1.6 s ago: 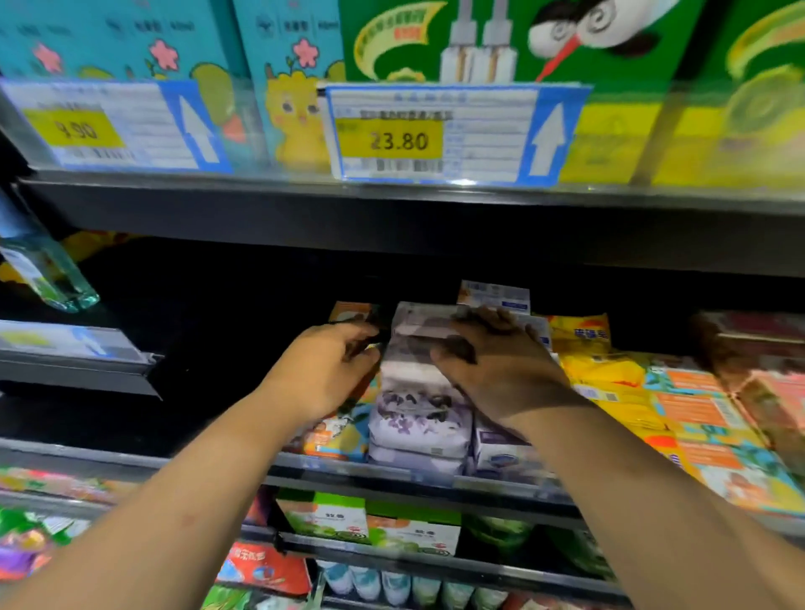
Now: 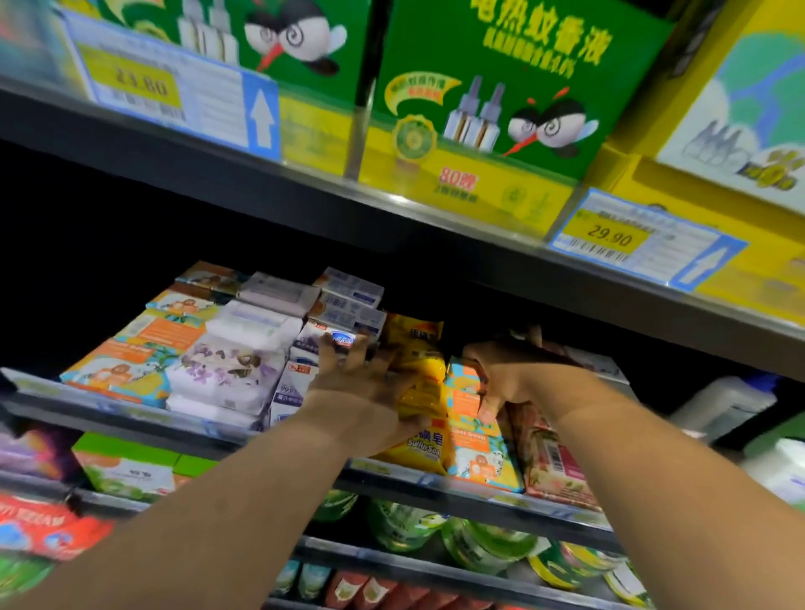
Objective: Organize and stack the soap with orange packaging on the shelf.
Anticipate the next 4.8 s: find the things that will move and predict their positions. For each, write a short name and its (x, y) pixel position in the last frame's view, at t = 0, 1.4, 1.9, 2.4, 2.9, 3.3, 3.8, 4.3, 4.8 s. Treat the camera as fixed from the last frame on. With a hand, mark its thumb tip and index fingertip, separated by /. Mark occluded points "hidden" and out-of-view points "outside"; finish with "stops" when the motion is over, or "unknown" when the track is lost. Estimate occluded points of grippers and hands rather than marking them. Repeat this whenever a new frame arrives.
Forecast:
orange and blue soap box: (465, 377) (495, 563) (600, 572) outside outside outside outside outside (275, 545)
left hand: (426, 417)/(419, 368) (456, 554)/(514, 499) (545, 543)/(531, 413) outside/(593, 530) outside unknown
right hand: (478, 417)/(468, 367) (549, 497)/(516, 492) (616, 572)/(595, 490) outside outside outside outside outside/(493, 547) outside/(315, 506)

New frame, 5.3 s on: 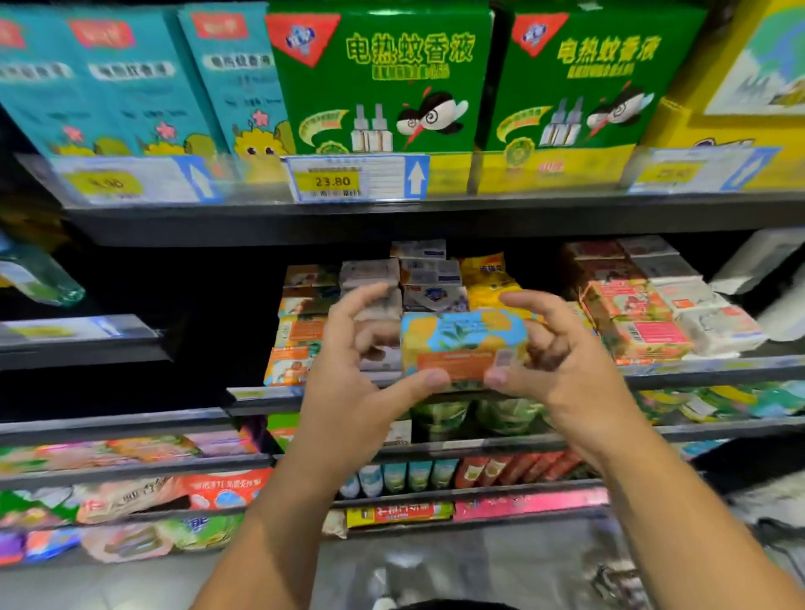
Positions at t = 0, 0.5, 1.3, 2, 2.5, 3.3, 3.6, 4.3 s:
orange and blue soap box: (463, 348) (376, 351) (340, 353) (315, 291) (305, 290) stops
orange and blue soap box: (559, 316) (559, 316) (559, 316) (559, 316) (556, 314) (552, 311) (570, 306) (457, 347)
left hand: (451, 373)/(394, 284) (348, 315)/(326, 304) (344, 387)/(316, 341) (309, 306)/(316, 266) (450, 305)/(459, 285) (535, 345)/(522, 295) (540, 341)/(528, 293) (437, 330)/(429, 315)
right hand: (483, 384)/(496, 301) (396, 339)/(411, 356) (349, 350)/(353, 316) (374, 334)/(375, 293) (549, 332)/(545, 306) (572, 338)/(548, 298) (567, 323)/(563, 293) (467, 352)/(459, 328)

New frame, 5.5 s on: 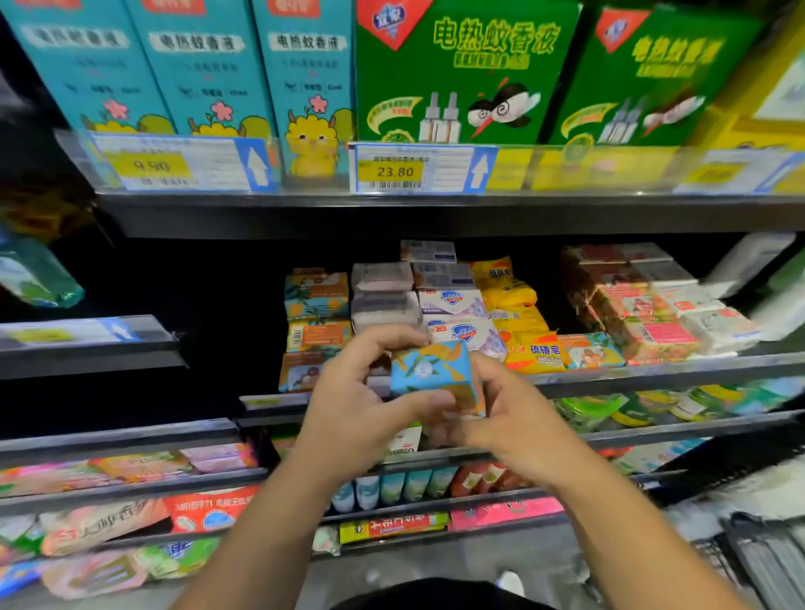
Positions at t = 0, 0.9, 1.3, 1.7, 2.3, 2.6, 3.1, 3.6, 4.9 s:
orange and blue soap box: (436, 379) (434, 369) (435, 344) (366, 342) (326, 327) (316, 324) stops
orange and blue soap box: (589, 351) (589, 351) (589, 351) (589, 351) (589, 351) (589, 351) (586, 350) (620, 319) (526, 391)
left hand: (456, 396)/(430, 335) (409, 325)/(399, 332) (436, 366)/(414, 327) (384, 374)/(358, 315) (342, 325)/(341, 315) (485, 321)/(482, 310) (554, 351)/(540, 321) (556, 333)/(573, 285) (522, 418)/(503, 337)
right hand: (428, 436)/(428, 376) (458, 356)/(453, 371) (445, 311)/(455, 314) (390, 343)/(387, 314) (480, 323)/(468, 319) (573, 340)/(554, 318) (583, 352)/(570, 329) (609, 335)/(605, 304) (539, 379)/(530, 354)

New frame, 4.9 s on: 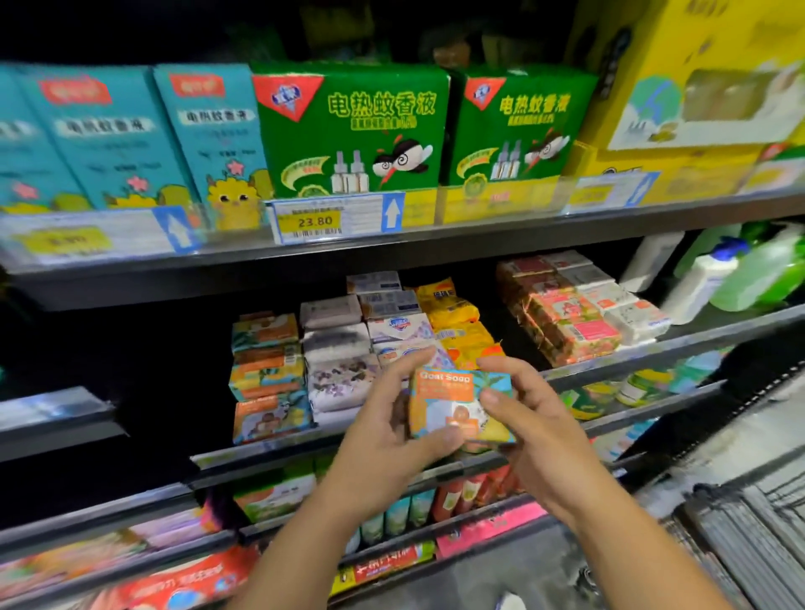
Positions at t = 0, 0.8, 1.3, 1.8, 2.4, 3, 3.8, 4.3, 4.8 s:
orange and blue soap box: (462, 405) (545, 332) (593, 343) (564, 336) (538, 332) (519, 349) (525, 362) stops
left hand: (463, 431)/(439, 357) (581, 359)/(546, 291) (602, 392)/(550, 345) (542, 309)/(535, 318) (467, 319)/(461, 311) (439, 349)/(407, 327) (390, 328)/(382, 333) (292, 380)/(262, 365) (276, 391)/(237, 381)
right hand: (475, 391)/(467, 368) (515, 391)/(511, 340) (592, 358)/(589, 313) (581, 324)/(571, 326) (542, 346)/(528, 316) (523, 364)/(504, 317) (457, 319)/(462, 326) (308, 331)/(299, 300) (279, 352)/(267, 308)

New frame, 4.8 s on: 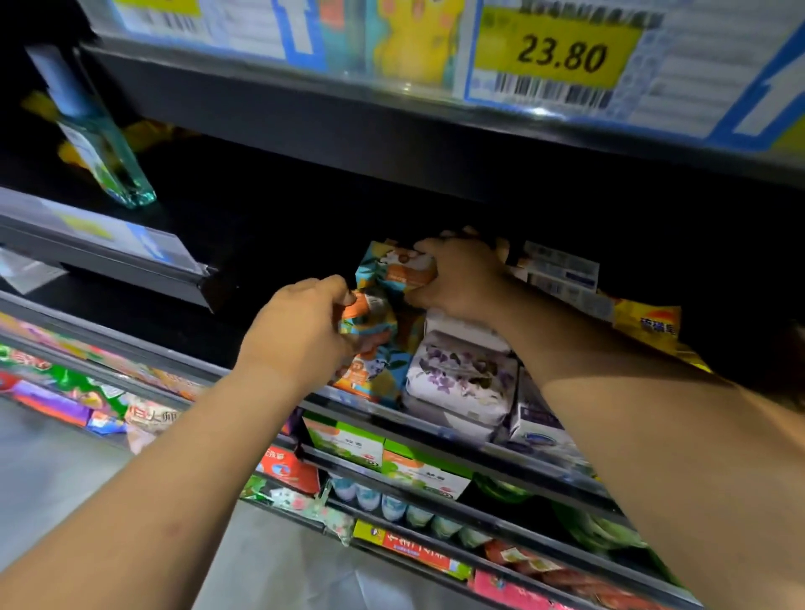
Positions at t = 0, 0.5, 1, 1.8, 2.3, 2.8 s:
orange and blue soap box: (396, 268) (536, 269) outside outside (739, 396) (772, 393)
orange and blue soap box: (367, 318) (422, 274) outside (803, 449) (787, 446) (787, 446)
left hand: (377, 343)/(344, 308) (424, 320)/(398, 287) outside/(785, 340) (786, 493)/(743, 427) unknown
right hand: (403, 298)/(415, 242) (530, 300)/(568, 270) outside outside (756, 396)/(727, 367) (785, 380)/(776, 371)

